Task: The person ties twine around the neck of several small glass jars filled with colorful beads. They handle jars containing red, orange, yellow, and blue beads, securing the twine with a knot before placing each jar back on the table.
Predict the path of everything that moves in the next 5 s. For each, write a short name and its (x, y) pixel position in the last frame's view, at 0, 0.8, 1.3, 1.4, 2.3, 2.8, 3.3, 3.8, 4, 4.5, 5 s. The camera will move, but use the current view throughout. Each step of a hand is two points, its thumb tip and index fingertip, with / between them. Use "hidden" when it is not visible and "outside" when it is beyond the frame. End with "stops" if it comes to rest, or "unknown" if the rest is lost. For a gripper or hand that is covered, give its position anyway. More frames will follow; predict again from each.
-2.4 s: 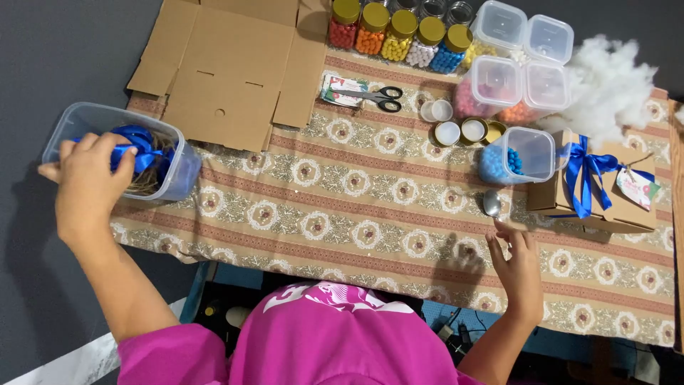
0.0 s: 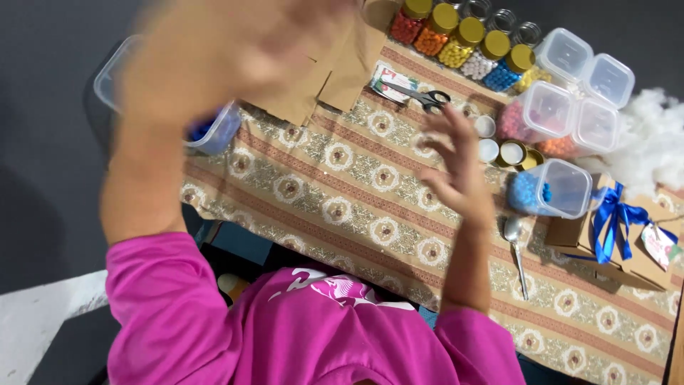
gold-lidded jar of red beads: (409, 20) (409, 20) (403, 16) (397, 16) (402, 206) (402, 206) (405, 204) (421, 166) (421, 161) (411, 183) (424, 186)
piece of jute twine: hidden (430, 176) (438, 176) (436, 177) (424, 191) (419, 212) (392, 224) (418, 180) (411, 174) (416, 171) (438, 178)
left hand: (363, 40)/(415, 28) (415, 24)/outside (415, 21)/outside (412, 20)/outside (417, 174)/(441, 170) (364, 194)/(365, 189) (383, 225)/(381, 219) (404, 195)/(410, 188) (393, 182)/(395, 177) (397, 184)/(405, 176) (420, 161)/(428, 158)
right hand: (416, 175)/(444, 115) (459, 232)/(447, 230) (458, 231)/(445, 226) (458, 233)/(445, 229) (422, 201)/(421, 194) (424, 227)/(422, 222) (397, 227)/(400, 228) (425, 181)/(430, 190) (427, 176)/(433, 182) (429, 181)/(429, 191) (455, 186)/(449, 177)

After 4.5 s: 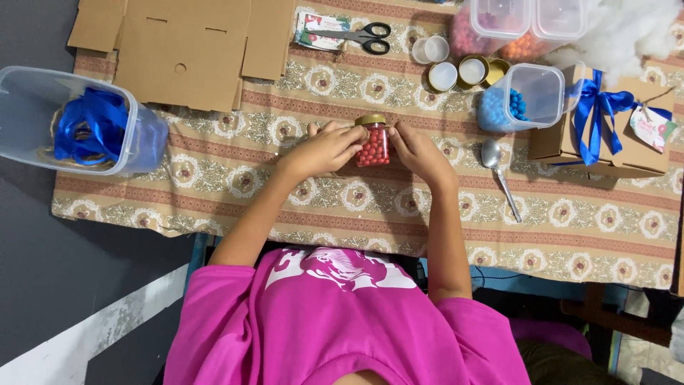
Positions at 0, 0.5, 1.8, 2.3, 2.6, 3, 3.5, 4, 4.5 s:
gold-lidded jar of red beads: (372, 142) (379, 146) (379, 146) (379, 146) (379, 146) (379, 146) (379, 146) (379, 146) (389, 150)
piece of jute twine: (374, 127) (394, 131) (424, 108) (409, 116) (417, 119) (416, 116) (402, 121) (404, 124) (413, 120)
left hand: (358, 148)/(366, 136) (366, 120)/(375, 114) (403, 126)/(408, 124) (406, 125)/(408, 119) (406, 131)/(410, 120) (401, 125)/(418, 109) (398, 118)/(423, 103) (394, 113)/(422, 96) (394, 130)/(412, 111)
right hand: (389, 135)/(394, 144) (415, 134)/(406, 126) (445, 111)/(454, 93) (413, 119)/(413, 117) (436, 116)/(434, 113) (446, 110)/(454, 99) (402, 121)/(401, 126) (416, 130)/(414, 120) (436, 112)/(427, 111)

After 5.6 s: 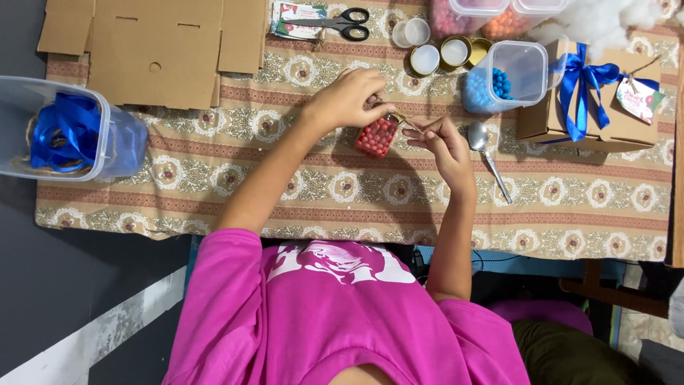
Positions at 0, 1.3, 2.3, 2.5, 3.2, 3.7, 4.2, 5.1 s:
gold-lidded jar of red beads: (378, 133) (377, 133) (365, 137) stops
piece of jute twine: (402, 120) (389, 122) (381, 133) (388, 138) (383, 141) (383, 139) (383, 136) (379, 132)
left hand: (390, 110)/(379, 101) (372, 122)/(373, 117) (353, 107)/(362, 96) (369, 135)/(384, 132) (357, 124)/(372, 120) (371, 119)/(378, 121) (362, 112)/(374, 119) (369, 113)/(378, 117)
right hand: (428, 132)/(423, 137) (400, 131)/(398, 125) (394, 153)/(387, 144) (392, 154)/(389, 144) (393, 156)/(388, 145) (389, 148)/(388, 146) (391, 147)/(391, 146) (390, 145)/(390, 140)

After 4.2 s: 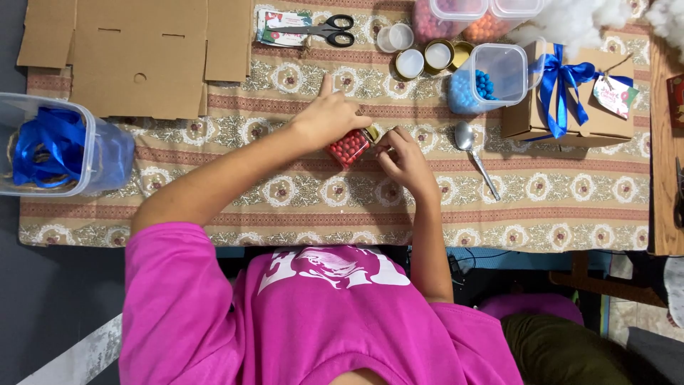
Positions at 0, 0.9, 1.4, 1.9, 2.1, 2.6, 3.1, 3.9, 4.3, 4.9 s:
gold-lidded jar of red beads: (353, 145) (355, 143) (372, 147) (377, 150) (382, 152) (368, 140) (366, 133) (368, 142) (369, 134) (372, 136)
piece of jute twine: (371, 142) (368, 139) (377, 146) (394, 146) (397, 150) (380, 155) (377, 149) (367, 147) (377, 147) (380, 147)
left hand: (350, 119)/(362, 125) (357, 121)/(365, 124) (374, 158)/(386, 133) (383, 157)/(388, 144) (389, 159)/(403, 149) (370, 158)/(371, 149) (368, 153)/(367, 143) (366, 146)/(361, 140) (368, 148)/(363, 140) (362, 167)/(371, 152)
right hand: (380, 153)/(379, 152) (379, 151)/(378, 146) (382, 152)/(384, 147) (399, 150)/(399, 146) (406, 151)/(405, 150) (387, 151)/(385, 148) (380, 153)/(383, 154) (386, 150)/(388, 143) (377, 152)/(385, 149) (395, 148)/(392, 142)

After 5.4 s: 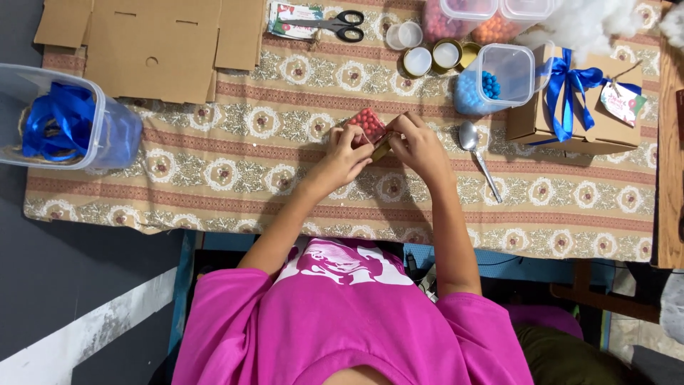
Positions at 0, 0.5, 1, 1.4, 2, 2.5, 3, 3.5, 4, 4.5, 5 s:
gold-lidded jar of red beads: (371, 132) (373, 133) (365, 122) outside outside stops
gold-lidded jar of orange beads: hidden hidden hidden hidden outside outside outside (310, 46) (307, 144) (309, 143) (316, 141)
blue satin ribbon: (59, 122) (59, 122) (59, 122) (59, 122) (59, 122) (59, 122) (59, 122) (59, 122) (59, 122) (74, 116) (19, 106)
coil of jute twine strands: (34, 148) (34, 148) (34, 148) (34, 148) (34, 148) (34, 148) (34, 148) (34, 148) (34, 148) (34, 148) outside
left hand: (368, 162)/(371, 151) (360, 168)/(368, 137) (319, 200)/(321, 174) (270, 232)/(264, 206) (262, 210)/(259, 201) (257, 214)/(258, 203) (254, 219)/(259, 204) (183, 209)/(187, 188) outside/(8, 72) (41, 123)/(45, 116) outside
right hand: (395, 136)/(391, 130) (386, 164)/(400, 140) (379, 147)/(390, 109) outside outside outside outside (332, 66)/(334, 21) (328, 167)/(332, 115) (335, 159)/(337, 123) (344, 157)/(348, 129)

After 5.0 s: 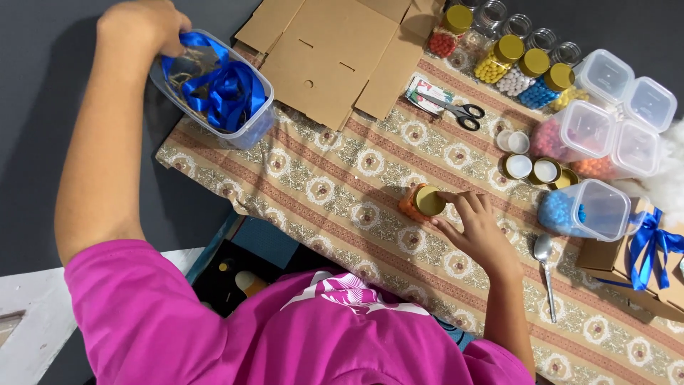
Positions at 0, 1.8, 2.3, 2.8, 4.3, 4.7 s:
gold-lidded jar of orange beads: (422, 202) (425, 203) (425, 203) (425, 203) (425, 193) (437, 195)
second piece of jute twine: hidden (290, 43) (416, 98) (589, 162) (454, 197) (465, 196)
coil of jute twine strands: (184, 73) (285, 56) (343, 41) (188, 72) (223, 91) (223, 91)
left hand: (177, 50)/(184, 35) (270, 4)/(290, 27) (332, 41)/(332, 34) (175, 62)/(169, 41) (426, 184)/(408, 180) (432, 164)/(432, 165)
right hand: (436, 224)/(447, 202) (442, 167)/(441, 147) (506, 119)/(482, 115) (596, 154)/(563, 145) (482, 208)/(469, 201) (485, 205)/(481, 196)

